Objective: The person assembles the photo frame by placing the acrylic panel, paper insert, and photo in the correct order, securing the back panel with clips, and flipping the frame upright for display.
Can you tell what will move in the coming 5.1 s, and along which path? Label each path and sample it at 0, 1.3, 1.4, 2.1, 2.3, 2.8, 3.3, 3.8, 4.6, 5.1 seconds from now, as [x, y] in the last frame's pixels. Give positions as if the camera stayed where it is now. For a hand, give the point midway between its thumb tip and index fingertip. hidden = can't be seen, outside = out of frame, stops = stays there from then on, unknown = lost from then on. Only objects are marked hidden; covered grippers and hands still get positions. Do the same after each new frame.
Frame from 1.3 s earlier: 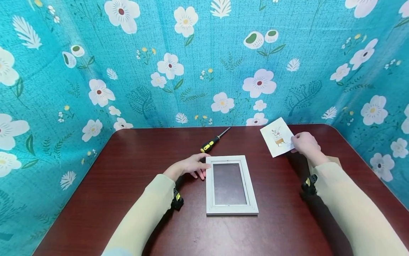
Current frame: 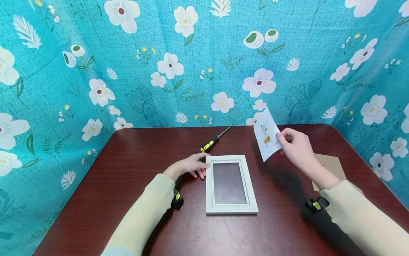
white illustrated photo card: [267, 134] [249, 159] [248, 161] [236, 166] [233, 167] [230, 174] [226, 176] [226, 176] stops
right hand: [281, 137] [263, 163] [262, 164] [252, 174] [248, 174] [239, 179] [232, 185] [229, 187] [226, 190] [225, 188]

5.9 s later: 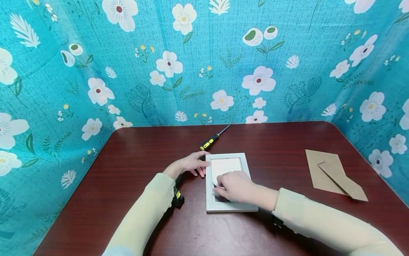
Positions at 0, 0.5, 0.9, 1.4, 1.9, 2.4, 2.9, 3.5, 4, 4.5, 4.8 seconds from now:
right hand: [223, 190] [225, 192] [224, 194] [221, 197] [219, 197] [221, 191] [245, 175] [291, 161] [321, 165] [328, 172] [332, 172]

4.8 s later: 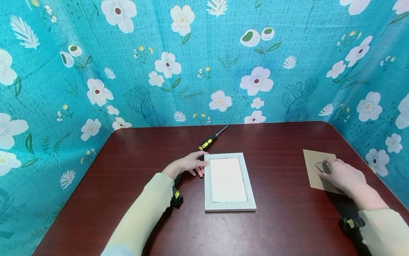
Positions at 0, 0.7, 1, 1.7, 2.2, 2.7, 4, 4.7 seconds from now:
brown back panel with stand: [327, 172] [327, 174] [326, 172] [309, 164] [282, 157] [255, 156] [226, 175] [226, 178]
right hand: [329, 171] [328, 171] [327, 170] [310, 161] [284, 154] [258, 155] [228, 175] [229, 177]

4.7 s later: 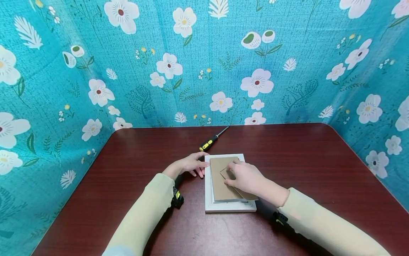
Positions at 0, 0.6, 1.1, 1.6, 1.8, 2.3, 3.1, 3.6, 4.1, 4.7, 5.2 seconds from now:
right hand: [230, 178] [230, 180] [229, 180] [229, 181] [228, 181] [229, 182] [231, 182] [232, 182] [237, 161] stops

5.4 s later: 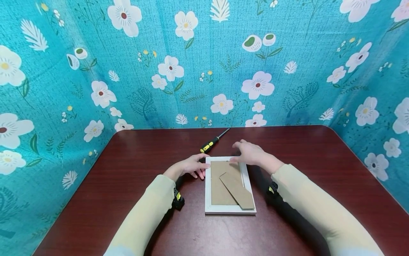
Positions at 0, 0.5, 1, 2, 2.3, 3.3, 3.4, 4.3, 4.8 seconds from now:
black and yellow screwdriver: [214, 141] [214, 141] [214, 141] [215, 141] [215, 140] [217, 140] [218, 139] [235, 130] [244, 132]
right hand: [235, 154] [221, 139] [218, 140] [215, 145] [215, 144] [217, 140] [218, 139] [238, 132] [248, 138]

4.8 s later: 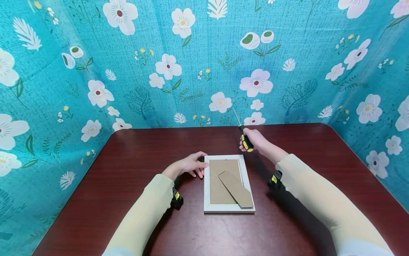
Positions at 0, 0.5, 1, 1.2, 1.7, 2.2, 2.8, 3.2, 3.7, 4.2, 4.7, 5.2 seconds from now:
black and yellow screwdriver: [242, 131] [247, 134] [262, 156] [269, 165] [273, 183] [277, 190] [274, 195] [273, 193] [272, 191] stops
right hand: [246, 136] [250, 139] [264, 159] [267, 166] [272, 185] [275, 193] [271, 195] stops

